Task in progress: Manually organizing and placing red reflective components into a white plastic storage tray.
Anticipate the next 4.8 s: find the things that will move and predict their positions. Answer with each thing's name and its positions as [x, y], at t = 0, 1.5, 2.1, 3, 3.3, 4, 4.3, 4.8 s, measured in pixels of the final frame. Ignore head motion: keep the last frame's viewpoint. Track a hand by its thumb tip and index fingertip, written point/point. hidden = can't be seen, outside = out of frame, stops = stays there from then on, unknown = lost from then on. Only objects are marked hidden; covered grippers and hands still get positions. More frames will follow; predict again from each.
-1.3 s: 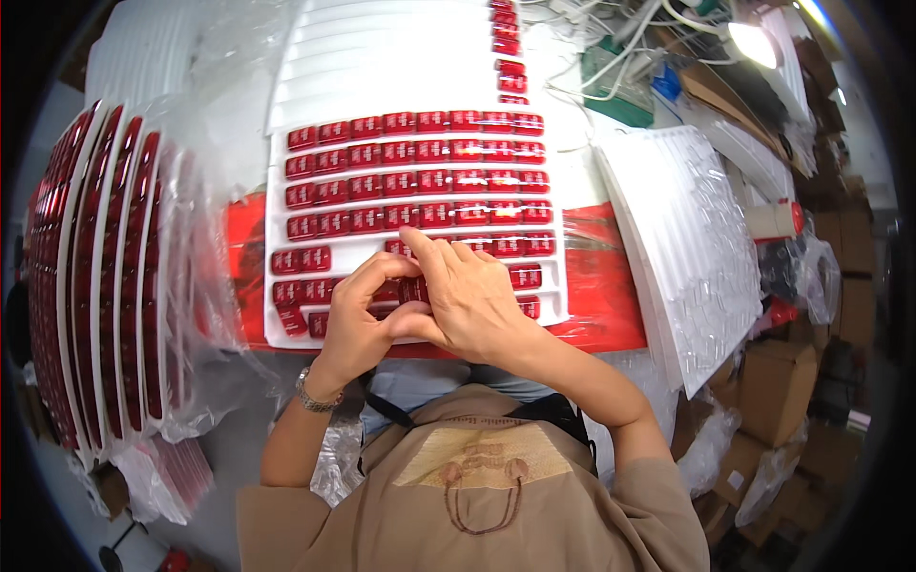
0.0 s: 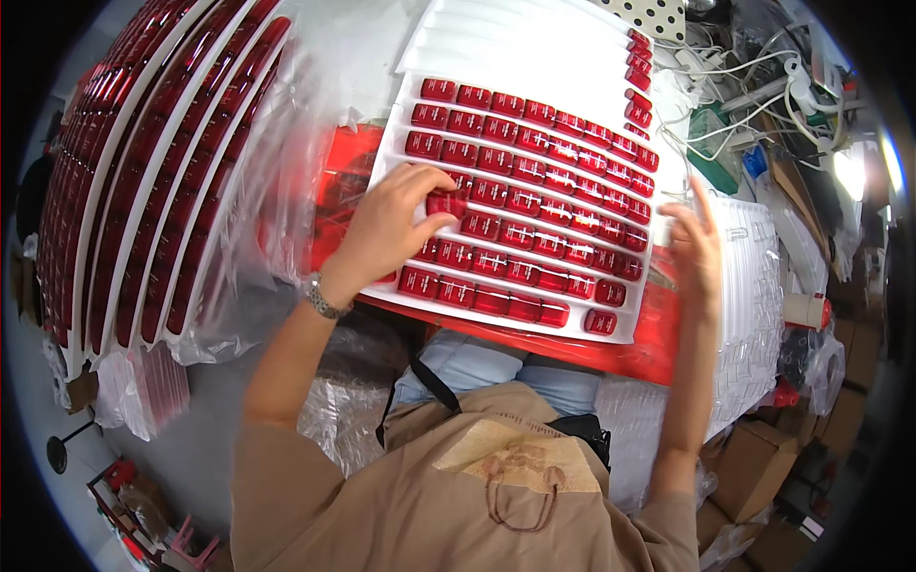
glossy red cap: [627, 267] [627, 267] [618, 294] [633, 334] [631, 302] stops
glossy red cap: [580, 286] [580, 286] [580, 286] [580, 286] [582, 284] [588, 281] [589, 287] [636, 314]
glossy red cap: hidden [401, 206] [420, 208] stops
clear plastic insert: hidden hidden [691, 303] [636, 332] hidden hidden hidden hidden
clear plastic insert: hidden hidden hidden hidden hidden hidden [732, 358] [630, 298]
left hand: [449, 220]/[451, 189] [401, 221]/[405, 193] [598, 301]/[607, 283] [623, 341]/[627, 310] [616, 311]/[626, 283] [601, 335]/[612, 311] [576, 297]/[582, 272] [608, 329]/[604, 299]
right hand: [682, 209]/[686, 184] [699, 239]/[710, 205] [699, 296]/[701, 283] [650, 371]/[666, 344] [712, 362]/[719, 352] [705, 352]/[719, 331] [731, 355]/[739, 342] [631, 285]/[645, 300]

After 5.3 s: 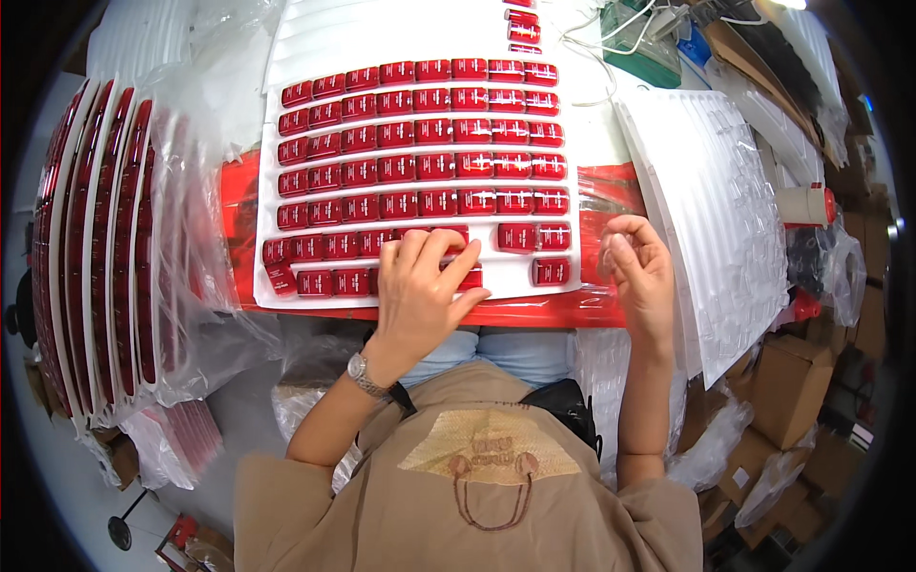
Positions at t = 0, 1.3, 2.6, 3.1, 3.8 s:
glossy red cap: [451, 237] hidden [481, 237] stops
glossy red cap: hidden hidden hidden [429, 278] [463, 275]
left hand: [486, 284]/[485, 246] [490, 251]/[492, 221] [476, 279]/[475, 247] [437, 297]/[433, 261] [464, 294]/[463, 263]
right hand: [619, 230]/[615, 228] [739, 264]/[750, 252] [740, 255]/[743, 243] [745, 253]/[748, 243] [730, 185]/[734, 166]

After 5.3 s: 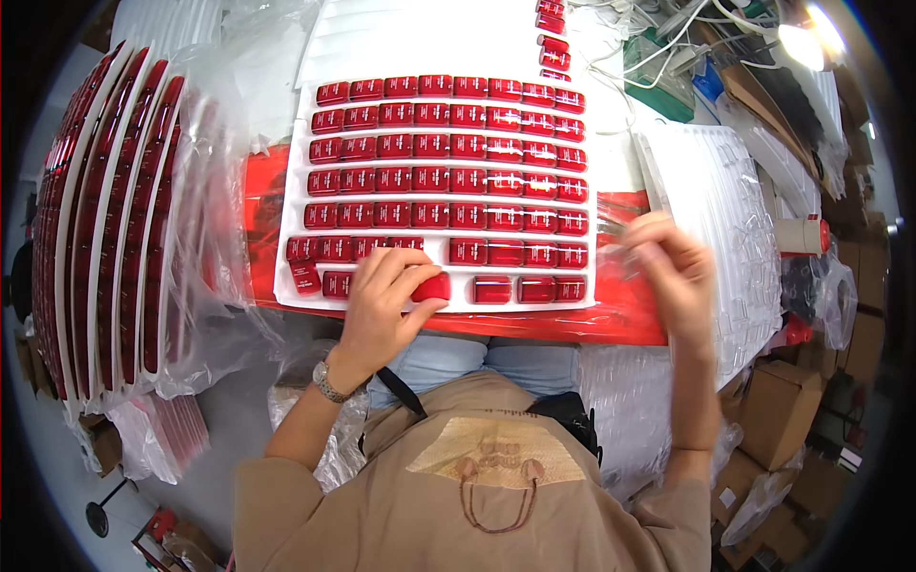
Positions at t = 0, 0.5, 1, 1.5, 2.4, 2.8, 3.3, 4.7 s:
glossy red cap: [405, 246] [405, 246] [410, 243] [460, 295] [408, 249] [425, 252] stops
glossy red cap: [429, 287] [460, 290] stops
clear plastic insert: hidden hidden hidden hidden [656, 190] [495, 259] [476, 216] hidden
left hand: [441, 308]/[435, 274] [466, 311]/[468, 277] [418, 263]/[413, 231] [465, 311]/[462, 272] [407, 264]/[400, 238] [380, 258]/[377, 232] [396, 265]/[395, 237] [339, 303]/[306, 291]
right hand: [638, 244]/[631, 246] [741, 188]/[746, 175] [750, 176]/[751, 166] [569, 259]/[582, 210] [681, 162]/[668, 146] [496, 260]/[490, 247] [476, 219]/[476, 192] [382, 280]/[392, 277]

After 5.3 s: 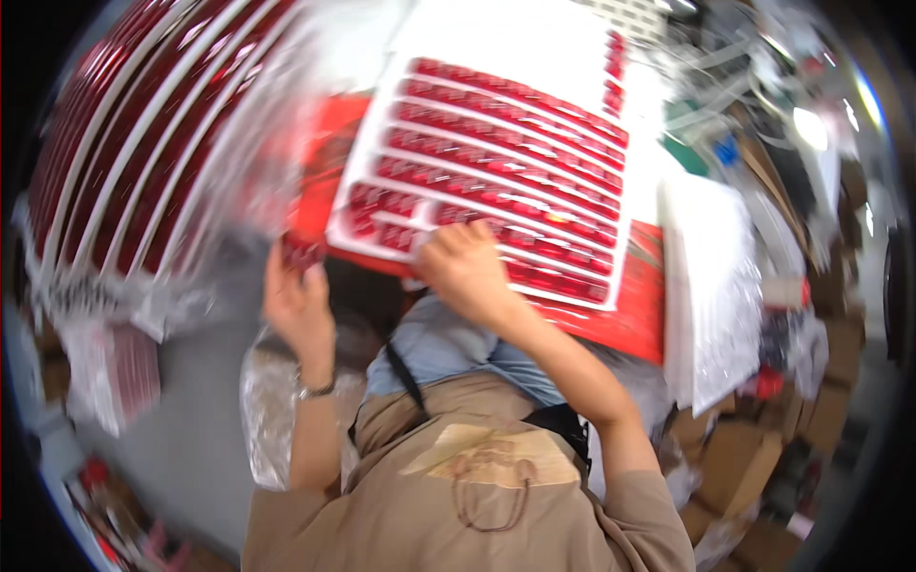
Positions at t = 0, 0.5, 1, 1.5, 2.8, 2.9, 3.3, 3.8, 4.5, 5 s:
glossy red cap: [408, 199] [408, 199] [408, 199] [408, 199] [408, 199] [408, 199] [408, 199] [408, 199] [408, 204] [432, 207]
glossy red cap: hidden hidden [404, 238] [490, 269] [413, 235] stops
glossy red cap: [360, 222] [360, 222] [360, 222] [360, 222] [395, 230] [422, 246] [474, 303] [364, 230] hidden hidden
clear plastic insert: hidden hidden [746, 291] [531, 264] hidden hidden hidden hidden hidden hidden
clear plastic insert: hidden hidden hidden hidden hidden hidden hidden hidden [534, 215] [454, 202]
left hand: [325, 262]/[292, 231] [457, 262]/[443, 223] [395, 252]/[403, 219] [489, 295]/[477, 246] [397, 254]/[402, 215] [429, 269]/[434, 227] [479, 331]/[489, 291] [359, 247]/[368, 219] [402, 219]/[407, 193] [435, 222]/[433, 193]
right hand: [427, 270]/[434, 254] [733, 299]/[747, 293] [744, 291]/[750, 281] [556, 247]/[558, 225] [754, 311]/[758, 299] [767, 287]/[765, 276] [458, 317]/[489, 263] [733, 268]/[743, 255] [545, 212]/[538, 191] [453, 211]/[454, 203]

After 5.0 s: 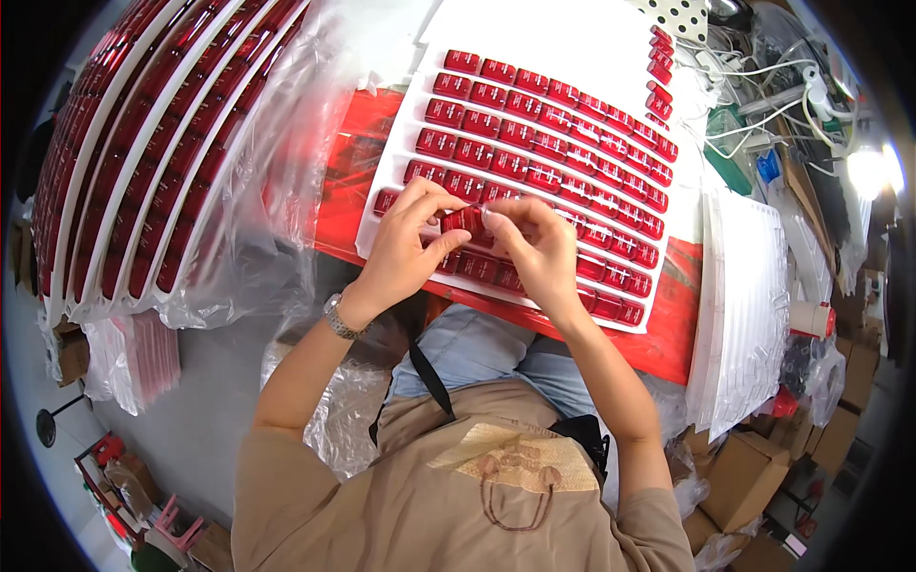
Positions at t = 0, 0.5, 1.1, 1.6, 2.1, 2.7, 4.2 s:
glossy red cap: [462, 222] [471, 268] [456, 222] [456, 222] [456, 222] [456, 222] hidden
glossy red cap: [386, 203] [386, 203] [397, 205] [423, 227] [500, 284] [465, 279] hidden
clear plastic insert: [487, 214] [483, 268] hidden hidden hidden hidden hidden
clear plastic insert: hidden hidden hidden hidden [506, 244] [497, 307] hidden
left hand: [465, 236]/[464, 205] [468, 282]/[470, 248] [410, 220]/[417, 187] [447, 245]/[446, 207] [521, 304]/[502, 255] [475, 300]/[470, 255] [426, 210]/[424, 180]
right hand: [485, 225]/[486, 215] [500, 294]/[496, 269] [773, 306]/[781, 297] [782, 286]/[777, 279] [519, 266]/[534, 258] [508, 289]/[511, 283] [771, 300]/[779, 293]

